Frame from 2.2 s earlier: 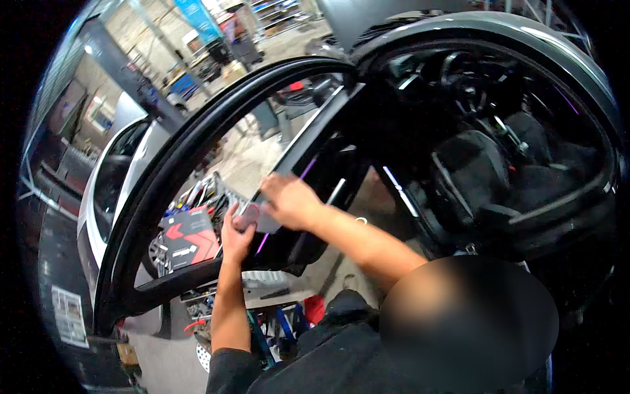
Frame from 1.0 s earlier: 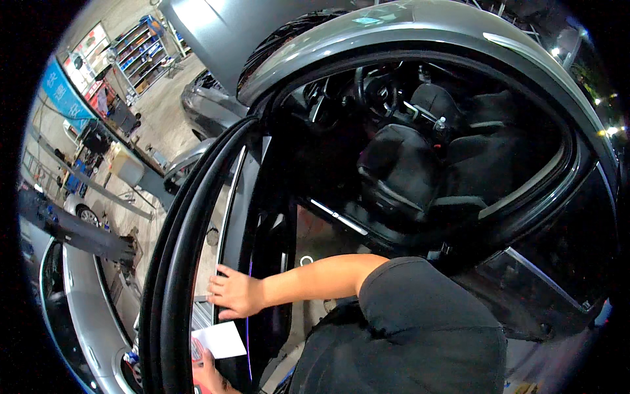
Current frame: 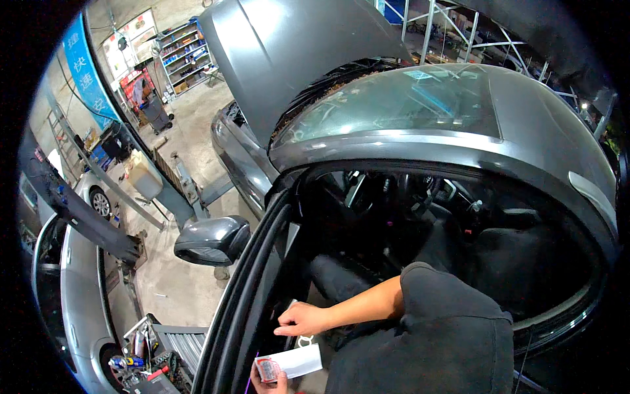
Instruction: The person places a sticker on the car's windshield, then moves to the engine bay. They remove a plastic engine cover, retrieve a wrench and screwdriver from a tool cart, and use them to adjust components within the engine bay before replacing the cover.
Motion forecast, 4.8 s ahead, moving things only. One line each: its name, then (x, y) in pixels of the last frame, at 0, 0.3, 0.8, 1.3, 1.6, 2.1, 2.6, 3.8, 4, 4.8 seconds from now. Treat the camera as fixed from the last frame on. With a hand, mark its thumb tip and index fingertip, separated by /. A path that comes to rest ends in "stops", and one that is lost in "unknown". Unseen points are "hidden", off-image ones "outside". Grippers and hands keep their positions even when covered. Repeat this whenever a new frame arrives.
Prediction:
clear sticker with red border: (267, 369) (281, 338) (303, 278) (359, 296) (388, 285) (394, 283) (395, 279) (408, 266) stops
white backing paper: (292, 362) (304, 334) (322, 272) (386, 294) (413, 273) (412, 258) (408, 253) (418, 242) stops
car driver's door: (258, 310) (398, 297) stops
left hand: (284, 372)/(253, 364) (295, 343)/(269, 332) (314, 282)/(284, 282) (369, 294)/(346, 316) (389, 293)/(369, 291) (398, 291)/(380, 302) (400, 284)/(397, 290) (411, 270)/(411, 269) stops
right hand: (279, 334)/(292, 329) (283, 318)/(278, 315) (313, 265)/(306, 269) (372, 279)/(360, 279) (400, 270)/(384, 270) (413, 262)/(393, 251) (402, 266)/(393, 269) (414, 263)/(408, 260) stops

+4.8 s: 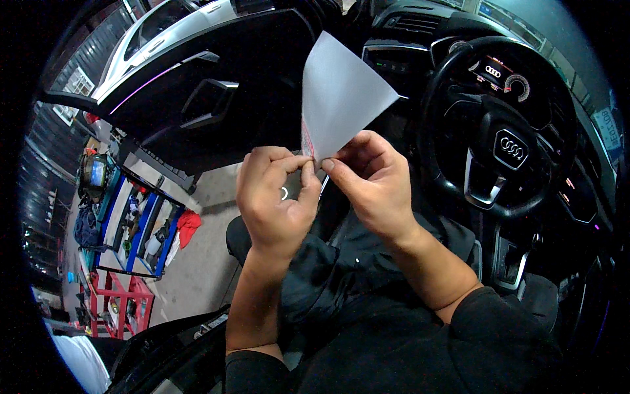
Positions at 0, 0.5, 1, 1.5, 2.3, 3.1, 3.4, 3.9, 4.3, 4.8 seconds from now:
clear sticker with red border: (307, 143) (294, 162) (243, 177) (234, 182) (296, 148) (494, 290) outside outside (576, 354) hidden
white backing paper: (343, 95) (318, 120) (296, 156) (279, 173) (218, 236) hidden hidden hidden hidden hidden
left hand: (309, 170)/(303, 163) (278, 167)/(283, 168) (221, 183)/(229, 189) (217, 190)/(225, 184) (268, 161)/(285, 130) (453, 310)/(465, 323) outside outside outside outside
right hand: (327, 163)/(333, 145) (338, 155)/(336, 152) (309, 169)/(306, 167) (259, 173)/(255, 152) (305, 158)/(303, 145) (500, 301)/(531, 299) (529, 374)/(524, 386) outside outside (530, 391)/(535, 391)

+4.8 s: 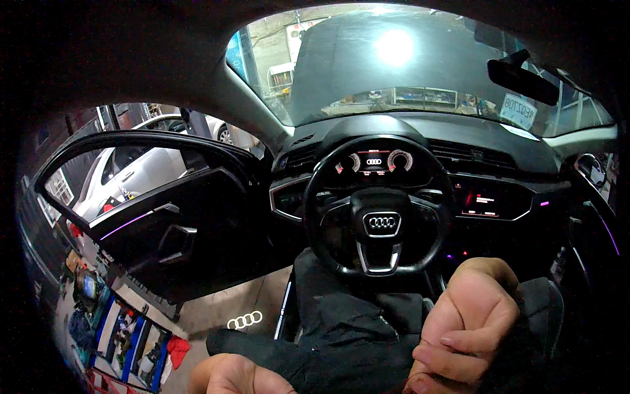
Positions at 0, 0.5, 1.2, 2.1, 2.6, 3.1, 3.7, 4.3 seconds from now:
clear sticker with red border: (341, 187) (321, 90) (279, 15) stops
left hand: outside (287, 119)/(282, 124) (283, 52)/(268, 26) (293, 53)/(270, 20) (291, 53)/(270, 16) (290, 57)/(267, 19) (288, 65)/(282, 26) (275, 79)/(272, 39)
right hand: (408, 391)/(408, 390) (344, 91)/(348, 78) (287, 16)/(300, 9) (298, 10)/(310, 5) (303, 16)/(324, 8) (308, 19)/(308, 16) (297, 25)/(298, 15) (280, 35)/(282, 20)

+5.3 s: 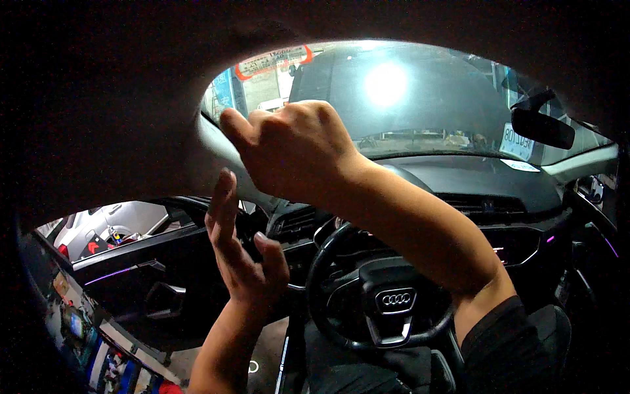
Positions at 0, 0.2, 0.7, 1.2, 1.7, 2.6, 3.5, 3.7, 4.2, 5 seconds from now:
car driver's door: (150, 278) (150, 278) (150, 278) (150, 278) (150, 278) (153, 280) (93, 276) (101, 274) (136, 292) (271, 381)
left hand: (254, 234)/(233, 191) (265, 247)/(249, 222) (250, 278)/(246, 275) (196, 299)/(202, 294) (212, 332)/(203, 340) outside unknown
right hand: (247, 139)/(242, 118) (264, 126)/(263, 112) (343, 72)/(344, 76) (205, 291)/(207, 279) (173, 256)/(178, 251) (181, 252)/(168, 227) (52, 250)/(58, 232) (52, 246)/(59, 238) (56, 259)/(61, 254) unknown

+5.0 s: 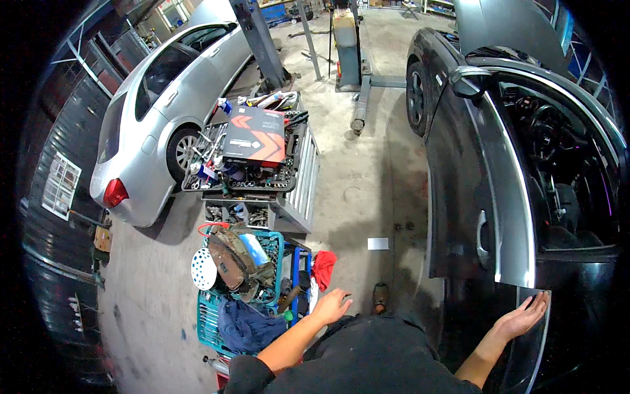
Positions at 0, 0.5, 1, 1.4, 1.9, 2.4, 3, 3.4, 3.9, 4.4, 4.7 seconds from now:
green-handled screwdriver: hidden hidden hidden hidden hidden hidden hidden hidden (291, 35) (345, 22) (374, 23)
black and red air filter box: (255, 134) (255, 134) (255, 134) (255, 134) (255, 134) (248, 146) (252, 128) (252, 128) (252, 128) hidden hidden
left hand: (350, 302)/(348, 295) (351, 264)/(346, 258) (329, 186)/(326, 185) (322, 167)/(317, 168) (311, 118)/(309, 117) (266, 127)/(264, 129) (259, 120)/(257, 123) (255, 95)/(254, 98) (284, 35)/(283, 39) (330, 21)/(331, 24) (359, 20)/(360, 22)
right hand: (545, 306)/(549, 293) (533, 208)/(533, 201) (463, 82)/(464, 80) (411, 51)/(412, 50) (375, 30)/(373, 30) (351, 23)/(349, 23) (348, 25)/(346, 25) (354, 28)/(352, 28) (343, 30)/(342, 31) (349, 20)/(350, 22) (378, 20)/(379, 23)

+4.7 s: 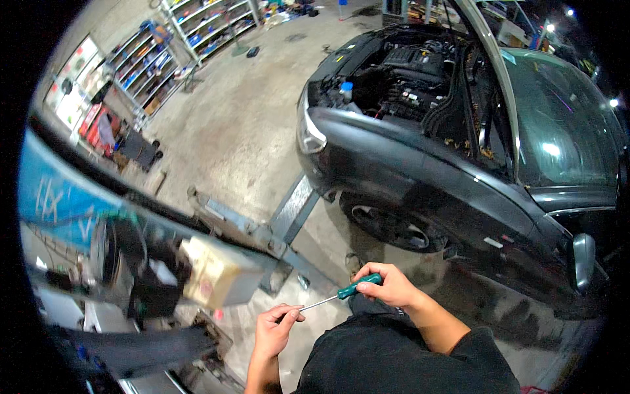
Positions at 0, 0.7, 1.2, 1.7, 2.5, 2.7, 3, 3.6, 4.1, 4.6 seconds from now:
green-handled screwdriver: (345, 293) (380, 116) (412, 142) (333, 66) (314, 31) (319, 27) (336, 19) (363, 28) (363, 45) (363, 48)
left hand: (294, 310)/(300, 309) (268, 149)/(270, 153) (243, 97)/(244, 101) (262, 27)/(268, 20) (301, 7)/(307, 2) (317, 13)/(322, 11) (335, 18)/(338, 19) (368, 30)/(371, 32) (383, 48)/(392, 50) (388, 60)/(397, 61)
right hand: (357, 284)/(355, 280) (378, 136)/(377, 127) (397, 157)/(401, 152) (323, 73)/(325, 69) (303, 33)/(306, 33) (312, 26)/(317, 27) (333, 19)/(336, 22) (360, 29)/(361, 30) (354, 44)/(358, 44) (356, 49)/(361, 49)

